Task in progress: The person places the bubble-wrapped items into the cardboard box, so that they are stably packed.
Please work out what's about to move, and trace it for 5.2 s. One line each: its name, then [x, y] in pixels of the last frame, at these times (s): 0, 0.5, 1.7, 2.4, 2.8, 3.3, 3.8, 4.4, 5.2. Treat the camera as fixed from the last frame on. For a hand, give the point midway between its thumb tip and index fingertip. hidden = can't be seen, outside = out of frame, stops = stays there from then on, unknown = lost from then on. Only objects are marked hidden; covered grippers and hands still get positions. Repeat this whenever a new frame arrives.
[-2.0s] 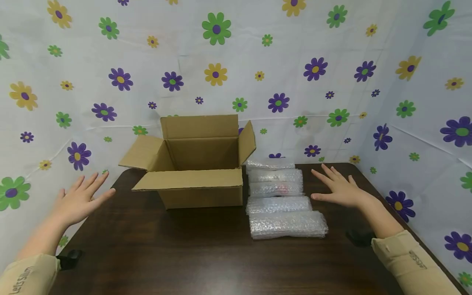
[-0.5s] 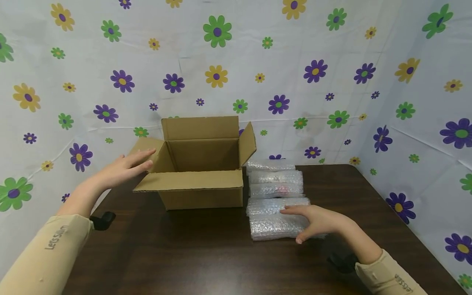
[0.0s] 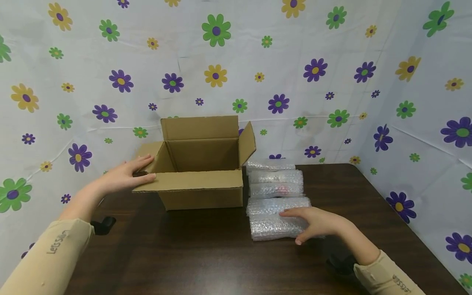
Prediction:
large bubble-wrapped roll: [288, 227] [288, 227] [290, 225] [290, 215] [290, 208] [290, 199] [291, 189] [273, 170] [226, 157]
right hand: [288, 230] [288, 230] [290, 225] [290, 215] [290, 208] [290, 198] [292, 188] [273, 168] [225, 155]

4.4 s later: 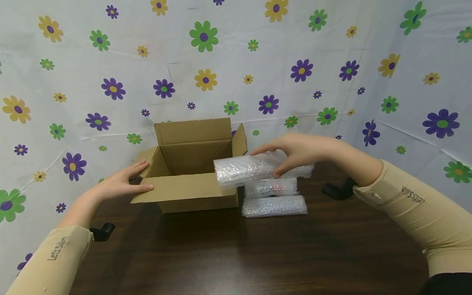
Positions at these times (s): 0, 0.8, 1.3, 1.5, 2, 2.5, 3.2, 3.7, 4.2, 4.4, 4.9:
large bubble-wrapped roll: [263, 167] [216, 158] [200, 156] [195, 155] [189, 153] [188, 157] [189, 165] [191, 163] stops
right hand: [262, 166] [216, 156] [197, 153] [192, 152] [185, 150] [184, 155] [184, 161] [185, 161] stops

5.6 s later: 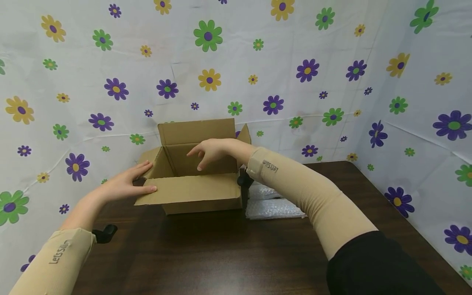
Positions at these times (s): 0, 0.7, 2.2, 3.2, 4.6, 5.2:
right hand: [190, 163] [210, 142] [277, 204] [278, 210] stops

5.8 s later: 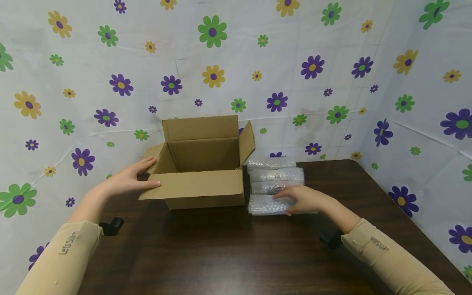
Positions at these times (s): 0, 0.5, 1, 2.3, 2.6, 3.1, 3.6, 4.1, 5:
bluish-white bubble-wrapped roll: [282, 204] [283, 202] [285, 197] [288, 176] [288, 172] [282, 171] [267, 157] [243, 145] [213, 137]
right hand: [281, 209] [281, 206] [284, 200] [289, 178] [288, 175] [281, 171] [268, 158] [247, 147] [214, 137]

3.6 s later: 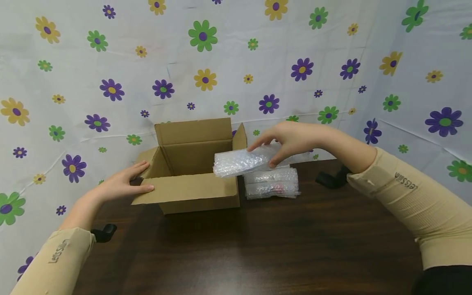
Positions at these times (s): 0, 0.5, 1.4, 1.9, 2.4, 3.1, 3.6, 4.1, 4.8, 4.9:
bluish-white bubble-wrapped roll: [259, 158] [235, 147] [205, 140] [199, 136] [194, 139] [192, 147] [194, 149] [196, 150] [205, 170] [205, 170]
right hand: [259, 160] [239, 148] [206, 140] [196, 136] [190, 139] [187, 147] [190, 149] stops

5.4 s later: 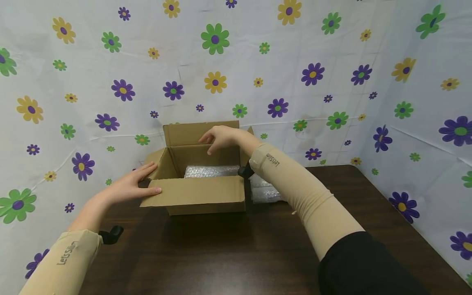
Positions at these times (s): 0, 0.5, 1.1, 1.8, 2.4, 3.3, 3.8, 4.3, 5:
bubble-wrapped item with red marking: [268, 195] [268, 195] [268, 195] [268, 195] [277, 195] [279, 193] [280, 193] [281, 189] [287, 189]
right hand: [203, 148] [210, 144] [261, 161] [277, 187] [276, 195] [275, 195] [275, 195] [277, 190] [278, 187]

